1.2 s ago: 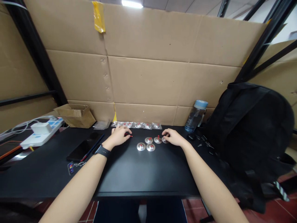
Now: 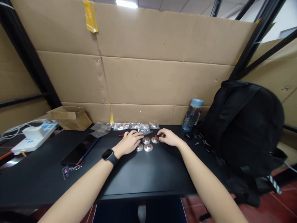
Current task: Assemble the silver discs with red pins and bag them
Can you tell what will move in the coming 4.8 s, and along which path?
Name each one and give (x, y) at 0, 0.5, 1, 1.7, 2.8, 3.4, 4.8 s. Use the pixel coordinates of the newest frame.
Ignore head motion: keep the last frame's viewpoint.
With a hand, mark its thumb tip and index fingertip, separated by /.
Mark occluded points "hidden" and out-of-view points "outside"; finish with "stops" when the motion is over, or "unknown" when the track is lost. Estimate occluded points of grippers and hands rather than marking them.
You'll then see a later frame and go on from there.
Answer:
silver disc with red pin: (140, 147) (139, 147) (140, 141) hidden (151, 128) (159, 128) (155, 143)
silver disc with red pin: (155, 140) (156, 140) (156, 141) (154, 127) (153, 128) (161, 129) (156, 142)
small clear plastic bag: (145, 133) (145, 132) (145, 132) (145, 132) (144, 132) (151, 139) (146, 139)
left hand: (140, 140)/(145, 137) (140, 144)/(139, 148) (138, 139)/(139, 141) (142, 136)/(142, 138) (143, 134)/(144, 130) (146, 145)/(151, 146) (149, 154)/(154, 151)
right hand: (161, 139)/(157, 136) (157, 140)/(155, 142) (159, 140)/(158, 141) (157, 127)/(156, 128) (153, 129)/(152, 124) (157, 132)/(156, 125) (155, 148)/(155, 144)

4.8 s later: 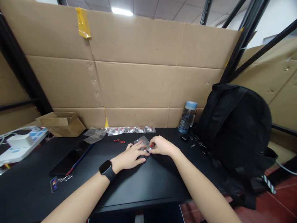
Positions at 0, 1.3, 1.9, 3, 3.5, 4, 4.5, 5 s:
small clear plastic bag: (142, 144) (142, 145) (142, 147) (142, 143) (142, 138) (142, 144) (141, 143) (142, 137)
left hand: (144, 160)/(150, 156) (134, 158)/(144, 156) (136, 165)/(145, 158) (139, 145)/(140, 142) (138, 141)/(137, 140) (137, 143)/(138, 141) (138, 144)/(138, 144) (137, 138)/(139, 137)
right hand: (151, 152)/(151, 148) (146, 154)/(147, 142) (145, 145)/(149, 138) (147, 145)/(147, 144) (148, 140)/(148, 141) (148, 145)/(149, 146) (145, 145)/(141, 142) (145, 137)/(144, 135)

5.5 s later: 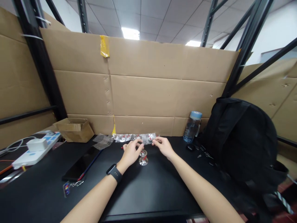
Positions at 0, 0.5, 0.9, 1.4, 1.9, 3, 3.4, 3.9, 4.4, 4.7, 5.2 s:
silver disc with red pin: (143, 161) (143, 161) (143, 161) (143, 161) (143, 161) (143, 161) (143, 158) (144, 152) (145, 146) (146, 147) (148, 146)
silver disc with red pin: (143, 154) (143, 154) (143, 154) (143, 154) (144, 151) (151, 155) (151, 156) (152, 153) (148, 146) stops
small clear plastic bag: (148, 139) (153, 136) (154, 140) stops
small clear plastic bag: hidden (101, 145) (101, 145) (101, 145) (102, 145) (141, 143) (146, 147) (146, 147) hidden hidden hidden
left hand: (143, 145)/(143, 144) (146, 162)/(145, 157) (145, 164)/(144, 163) (144, 158)/(146, 157) (122, 145)/(124, 140) (140, 146)/(140, 146) (146, 159)/(145, 158) (142, 151)/(144, 153) (143, 143)/(143, 143) (144, 145)/(144, 145) (145, 146)/(145, 146)
right hand: (153, 141)/(152, 143) (156, 135)/(158, 139) (160, 139)/(160, 137) (168, 157)/(164, 150) (150, 157)/(141, 150) (154, 159)/(148, 155) (153, 157)/(152, 156) (155, 152)/(154, 154) (148, 146)/(149, 147) (149, 147)/(148, 140) (148, 153)/(148, 142)

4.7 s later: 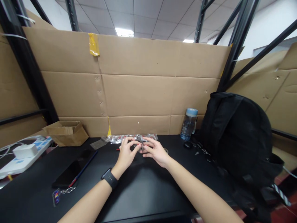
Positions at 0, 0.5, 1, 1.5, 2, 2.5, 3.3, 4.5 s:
silver disc with red pin: (141, 147) (144, 145) (154, 146) (154, 147) (154, 147) (155, 152) hidden hidden
silver disc with red pin: (143, 147) (145, 146) (157, 146) (156, 147) (157, 147) (157, 151) hidden hidden
left hand: (139, 145)/(140, 145) (141, 146)/(141, 146) (146, 162)/(150, 154) (145, 161)/(148, 149) (144, 163)/(146, 161) (145, 166)/(151, 159) (142, 170)/(150, 161) (138, 149)/(136, 142)
right hand: (144, 147)/(143, 139) (144, 153)/(144, 142) (156, 151)/(151, 144) (155, 153)/(151, 145) (155, 153)/(151, 145) (155, 157)/(154, 154) (147, 152)/(148, 148) (149, 151)/(148, 139)

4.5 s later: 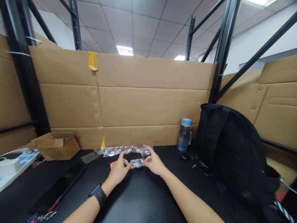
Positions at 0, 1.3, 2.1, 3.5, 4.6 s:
silver disc: hidden hidden (159, 163) (148, 160) (137, 158)
small clear plastic bag: (137, 163) (132, 147) (131, 151) stops
red pin: (118, 165) (118, 165) (118, 165) (128, 160) (133, 157)
left hand: (131, 163)/(130, 155) (128, 147)/(128, 149) (112, 166)/(117, 161) (128, 161)/(128, 163) (134, 158)/(135, 159)
right hand: (143, 165)/(143, 151) (152, 155)/(149, 156) (160, 170)/(154, 162) (148, 168)/(144, 162) (136, 166)/(136, 154)

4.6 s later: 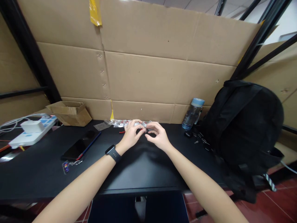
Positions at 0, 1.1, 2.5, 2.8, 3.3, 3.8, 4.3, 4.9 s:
silver disc: (146, 129) (146, 130) (144, 145) stops
red pin: (143, 129) (144, 130) (145, 142) stops
red pin: (122, 132) (122, 132) (122, 132) (122, 132) (126, 134) (128, 135) hidden hidden
left hand: (144, 130)/(144, 131) (143, 130)/(144, 130) (142, 141)/(143, 139) (122, 134)/(123, 130) (122, 133)/(129, 130) (124, 135)/(129, 132) (128, 135)/(127, 135) (133, 136)/(137, 132)
right hand: (147, 136)/(147, 126) (146, 135)/(147, 129) (148, 142)/(148, 142) (162, 142)/(159, 136) (163, 141)/(160, 137) (164, 143)/(160, 136) (166, 143)/(160, 136) (160, 139)/(157, 133)

